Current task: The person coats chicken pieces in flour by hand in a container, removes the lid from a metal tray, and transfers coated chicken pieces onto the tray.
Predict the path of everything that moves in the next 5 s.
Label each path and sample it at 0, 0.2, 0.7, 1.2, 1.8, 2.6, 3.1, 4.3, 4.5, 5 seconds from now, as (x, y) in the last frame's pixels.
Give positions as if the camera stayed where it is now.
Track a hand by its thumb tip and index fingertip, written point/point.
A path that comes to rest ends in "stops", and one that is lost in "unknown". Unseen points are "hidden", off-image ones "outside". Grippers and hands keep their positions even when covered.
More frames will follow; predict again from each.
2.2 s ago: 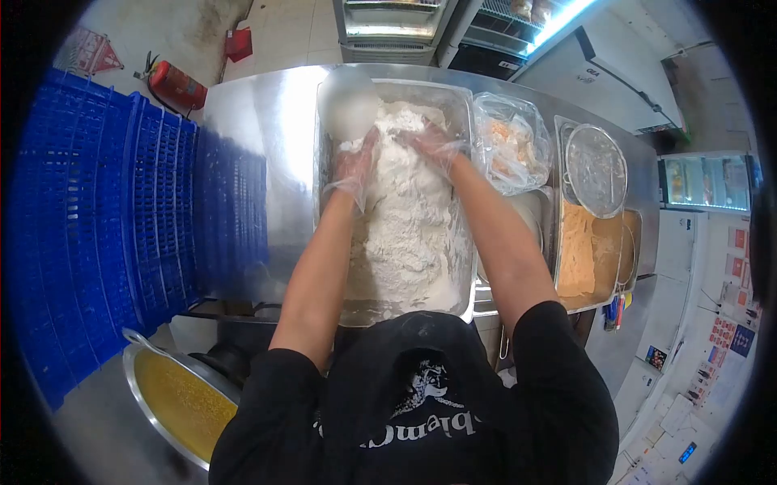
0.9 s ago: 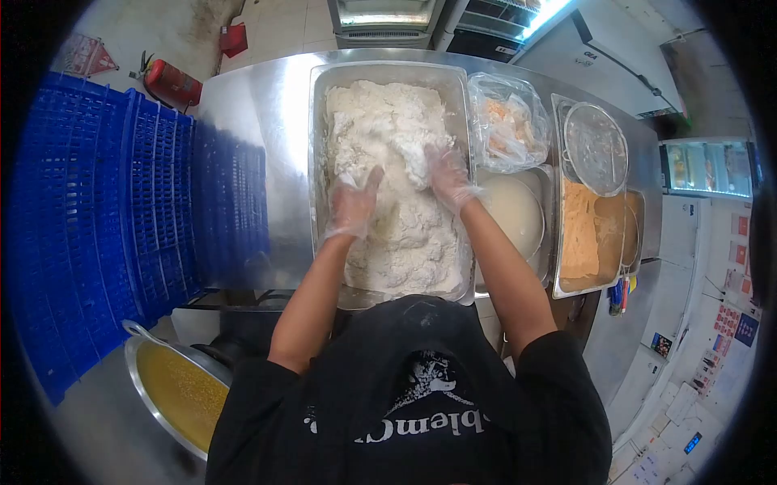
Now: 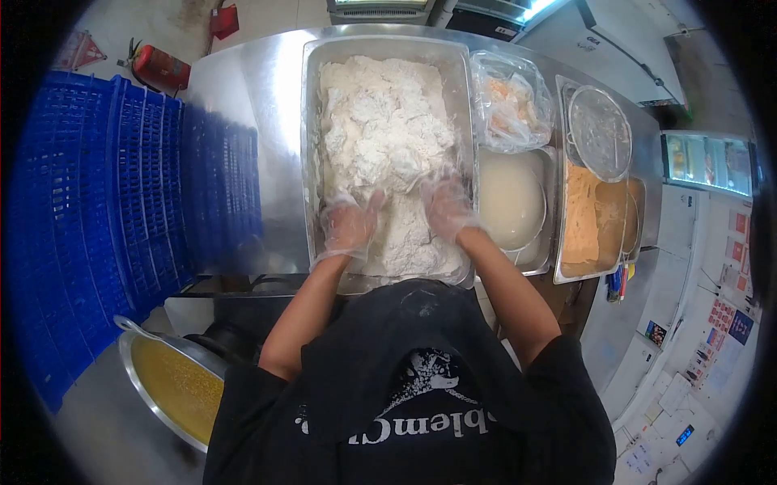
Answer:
flour-coated chicken pieces: (392, 164) (391, 171) (399, 170) (394, 143) (396, 158) (397, 142) (394, 160) (393, 164) (393, 172) (394, 161)
left hand: (378, 188)/(343, 193) (385, 227)/(358, 244) (365, 167)/(358, 189) (368, 122)/(332, 124) (384, 116)/(348, 124) (383, 100)/(349, 103) (399, 148)/(368, 155) (391, 193)/(352, 190) (390, 191)/(362, 202) (389, 184)/(346, 174)
right hand: (433, 198)/(434, 174) (412, 233)/(437, 213) (438, 168)/(425, 171) (404, 106)/(427, 98) (419, 106)/(413, 110) (409, 97)/(427, 96) (393, 155)/(406, 127) (397, 193)/(425, 165) (393, 208)/(423, 184) (403, 189)/(423, 167)

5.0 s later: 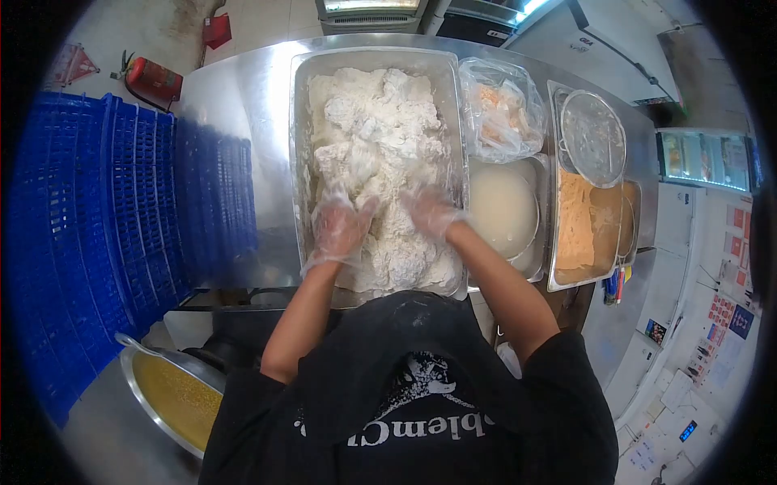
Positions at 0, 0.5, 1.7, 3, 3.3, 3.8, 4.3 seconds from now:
flour-coated chicken pieces: (384, 176) (382, 189) (386, 183) (379, 149) (383, 145) (385, 172) (383, 176)
left hand: (379, 200)/(336, 190) (377, 207)/(367, 210) (360, 202)/(353, 208) (343, 141)/(331, 159) (342, 98)/(321, 122) (367, 125)/(335, 142) (378, 165)/(358, 193)
right hand: (394, 203)/(414, 179) (392, 213)/(411, 198) (423, 193)/(421, 189) (410, 118)/(421, 105) (372, 100)/(402, 86) (389, 130)/(402, 131) (377, 193)/(408, 168)

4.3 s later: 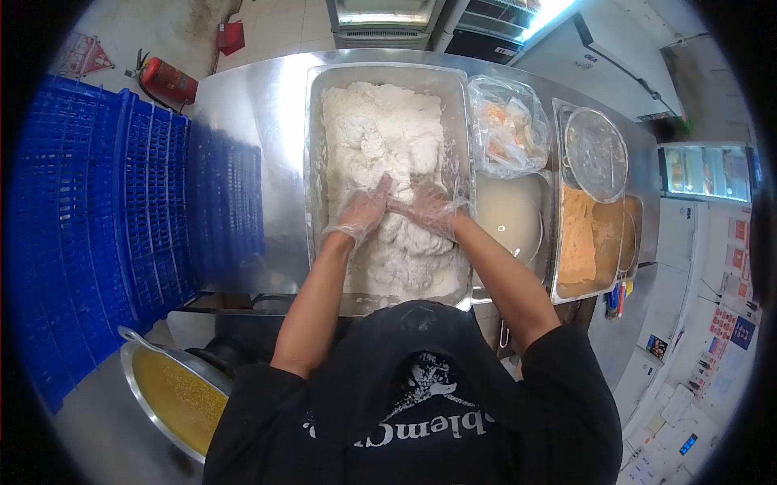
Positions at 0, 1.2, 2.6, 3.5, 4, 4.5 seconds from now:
flour-coated chicken pieces: (393, 188) (397, 171) (392, 186) (390, 166) (390, 174) (401, 164)
left hand: (389, 177)/(368, 204) (381, 193)/(360, 209) (368, 141)/(364, 158) (371, 115)/(355, 134) (372, 145)/(352, 159) (383, 151)/(359, 163)
right hand: (387, 204)/(417, 181) (420, 180)/(422, 177) (412, 149)/(417, 145) (379, 136)/(405, 114) (391, 165)/(416, 140) (461, 159)/(431, 143)

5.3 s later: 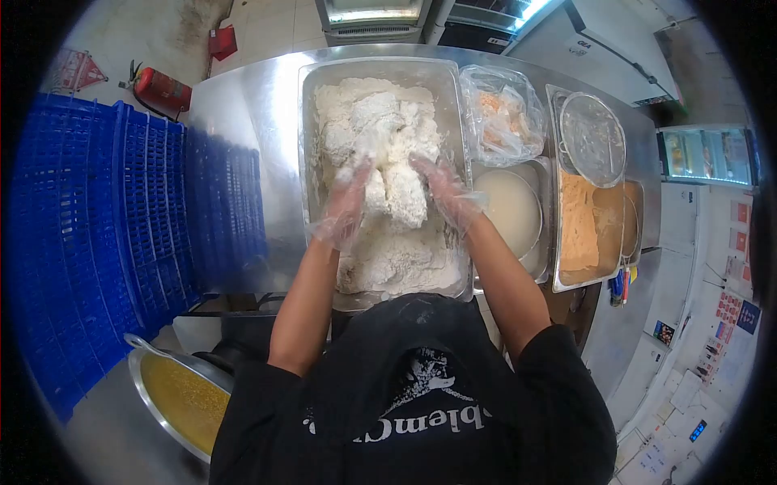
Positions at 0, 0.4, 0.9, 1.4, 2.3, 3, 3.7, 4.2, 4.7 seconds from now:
flour-coated chicken pieces: (391, 172) (386, 183) (391, 186) (388, 188) (391, 163) (391, 186) (390, 194) (387, 199) (383, 169)
left hand: (368, 165)/(363, 159) (379, 228)/(358, 248) (382, 190)/(360, 209) (385, 244)/(355, 259) (364, 137)/(328, 147) (364, 165)/(339, 174) (367, 196)/(357, 206) (386, 240)/(365, 260) (366, 187)/(341, 187)
right hand: (415, 162)/(414, 160) (406, 242)/(430, 212) (410, 196)/(424, 180) (407, 254)/(427, 248) (389, 153)/(396, 129) (404, 168)/(414, 158) (434, 184)/(409, 183) (397, 258)/(420, 243) (414, 165)/(416, 152)

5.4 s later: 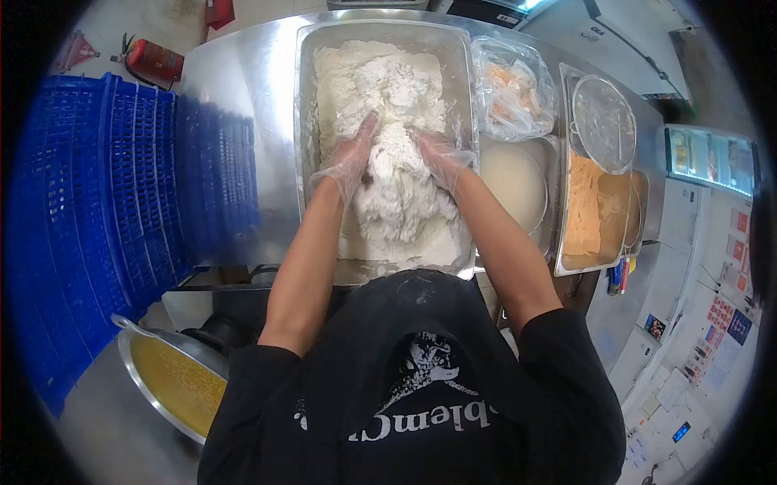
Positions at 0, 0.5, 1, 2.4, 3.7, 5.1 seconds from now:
flour-coated chicken pieces: (395, 158) (388, 161) (394, 167) (393, 134) (396, 128) (389, 138)
left hand: (372, 114)/(357, 141) (370, 162)/(348, 181) (371, 176)/(362, 183) (367, 107)/(328, 116) (377, 88)/(336, 107) (378, 130)/(356, 150)
right hand: (407, 127)/(414, 135) (407, 181)/(426, 154) (415, 183)/(423, 172) (408, 107)/(433, 98) (382, 98)/(413, 93) (384, 150)/(411, 115)

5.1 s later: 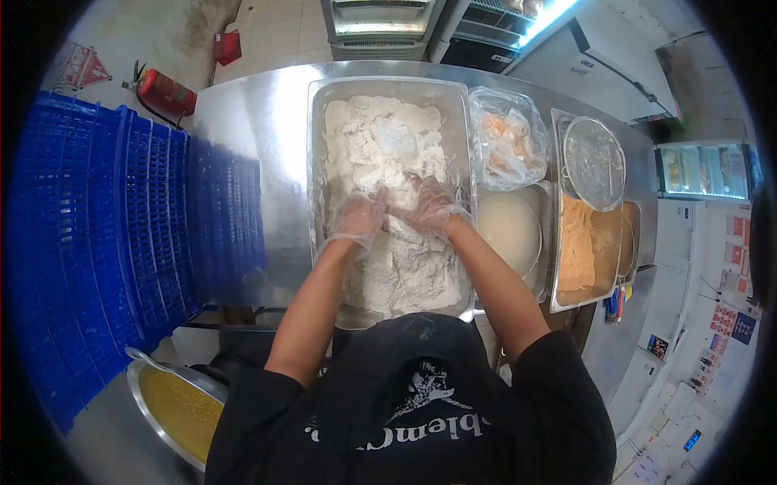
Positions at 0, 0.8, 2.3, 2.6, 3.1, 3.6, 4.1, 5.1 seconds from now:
flour-coated chicken pieces: (395, 194) (393, 210) (393, 219) (394, 200) (397, 192) (394, 165) (391, 171) (396, 178)
left hand: (385, 188)/(364, 205) (381, 225)/(350, 235) (397, 248)/(374, 264) (391, 235)/(360, 219) (374, 180)/(347, 199) (373, 166)/(331, 185) (370, 146)/(353, 162) (373, 144)/(356, 155)
right hand: (391, 206)/(414, 171) (403, 238)/(426, 210) (401, 257)/(420, 250) (421, 221)/(421, 200) (403, 179)/(423, 167) (421, 138)/(428, 128) (389, 138)/(408, 132) (392, 145)/(405, 129)

